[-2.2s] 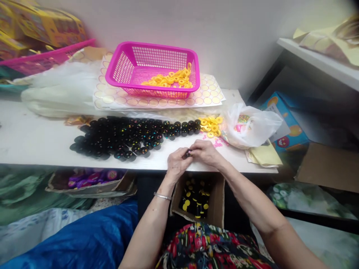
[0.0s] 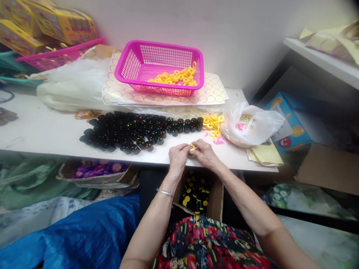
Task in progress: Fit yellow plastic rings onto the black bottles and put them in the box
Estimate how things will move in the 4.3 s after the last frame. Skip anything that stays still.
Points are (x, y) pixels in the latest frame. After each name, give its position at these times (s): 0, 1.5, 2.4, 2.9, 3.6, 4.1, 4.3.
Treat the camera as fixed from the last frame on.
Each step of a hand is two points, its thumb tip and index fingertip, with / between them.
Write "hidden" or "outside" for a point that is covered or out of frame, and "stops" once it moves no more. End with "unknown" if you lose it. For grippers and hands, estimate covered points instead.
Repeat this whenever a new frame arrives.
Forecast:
black bottle: (191, 151) (191, 152) (202, 160) (207, 177) hidden hidden hidden
yellow plastic ring: (192, 147) (191, 148) (201, 159) (208, 173) (217, 186) (213, 185) (213, 185)
left hand: (191, 146)/(192, 148) (192, 140)/(189, 146) (207, 166)/(204, 154) (214, 185)/(214, 168) (222, 198)/(221, 190) (218, 199)/(220, 185) (219, 201)/(220, 188)
right hand: (190, 151)/(190, 148) (189, 144)/(191, 147) (203, 158)/(201, 158) (211, 166)/(202, 168) (219, 196)/(210, 184) (222, 183)/(206, 181) (215, 193)/(207, 183)

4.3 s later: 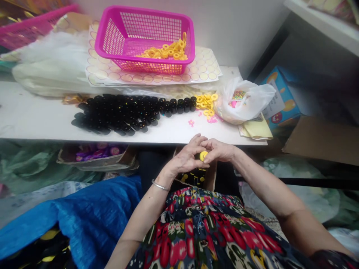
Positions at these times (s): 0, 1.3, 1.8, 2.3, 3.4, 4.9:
black bottle: hidden (141, 127) (141, 126) (184, 126) stops
left hand: (209, 168)/(210, 158) (145, 136)/(141, 132) (147, 126)/(142, 126) (187, 129)/(184, 126) (188, 130)/(187, 126) (187, 131)/(187, 128)

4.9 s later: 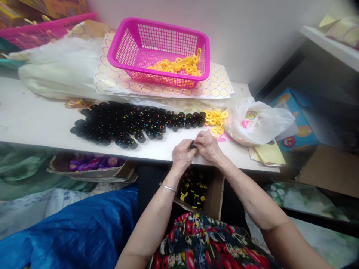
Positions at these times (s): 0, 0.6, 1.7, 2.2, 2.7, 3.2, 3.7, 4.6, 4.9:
black bottle: (192, 145) (194, 144) (193, 145) (193, 147) (195, 150) (197, 152) (198, 147) hidden hidden
yellow plastic ring: hidden hidden (215, 131) (195, 143) (197, 148) (198, 149) (197, 143) (199, 149) (203, 154)
left hand: (195, 149)/(196, 145) (199, 148)/(195, 143) (196, 152)/(194, 141) (188, 143)/(188, 140) (195, 142)/(196, 142) (194, 138)/(195, 143) (194, 138)/(197, 143) (202, 157)/(204, 151) (204, 163)/(207, 159)
right hand: (195, 143)/(194, 148) (214, 133)/(217, 133) (218, 126)/(216, 129) (197, 146)/(193, 137) (196, 143)/(195, 138) (195, 139)/(194, 143) (201, 141)/(199, 141) (198, 154)/(197, 149) (202, 162)/(196, 158)

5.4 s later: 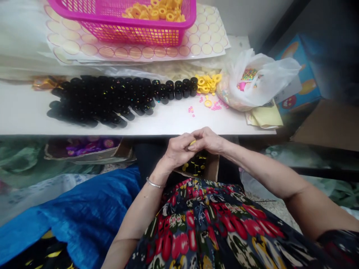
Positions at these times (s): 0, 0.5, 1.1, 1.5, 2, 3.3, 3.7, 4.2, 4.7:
yellow plastic ring: (193, 143) (196, 151) (196, 153) (183, 160) hidden hidden hidden hidden hidden
black bottle: hidden hidden hidden hidden (146, 109) (178, 116) stops
left hand: (198, 149)/(196, 148) (198, 154)/(201, 152) (197, 157)/(200, 154) (183, 158)/(189, 158) (159, 114)/(153, 114) (183, 119)/(178, 114) (184, 119)/(180, 114) stops
right hand: (191, 150)/(189, 145) (194, 161)/(188, 146) (193, 163)/(186, 150) (191, 170)/(188, 164) unknown

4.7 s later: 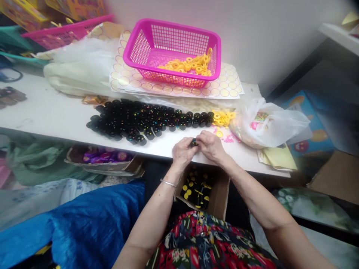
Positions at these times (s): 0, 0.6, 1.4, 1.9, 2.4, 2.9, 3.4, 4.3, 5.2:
yellow plastic ring: (219, 134) (219, 134) (217, 136) (199, 149) (195, 141) (196, 143) (196, 144) (213, 168) hidden
left hand: (197, 147)/(197, 143) (197, 147)/(197, 143) (196, 145)/(192, 139) (200, 146)/(195, 152) (192, 138)/(192, 144) (197, 136)/(196, 142) (197, 137)/(196, 141) (218, 179)/(218, 172) (158, 153)/(156, 148)
right hand: (198, 140)/(197, 144) (197, 141)/(196, 145) (221, 136)/(219, 140) (198, 155)/(196, 148) (195, 144)/(196, 146) (197, 136)/(194, 140) (196, 135)/(196, 140) (216, 175)/(205, 164) (194, 193)/(189, 184)

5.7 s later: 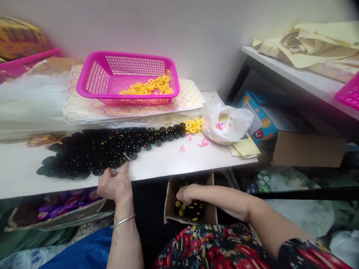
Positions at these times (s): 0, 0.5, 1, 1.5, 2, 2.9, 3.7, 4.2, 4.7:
black bottle: hidden hidden (113, 169) (175, 160) stops
left hand: (127, 164)/(120, 176) (124, 163)/(118, 172) (125, 164)/(123, 172) (178, 163)/(175, 163) (181, 160)/(176, 156) stops
right hand: (185, 210)/(184, 205) (210, 146)/(207, 147) (204, 152)/(203, 154) (201, 158)/(201, 159) (198, 153)/(197, 155) (185, 154)/(184, 156) (177, 159)/(176, 162) (193, 136)/(191, 135) (195, 132)/(193, 134)

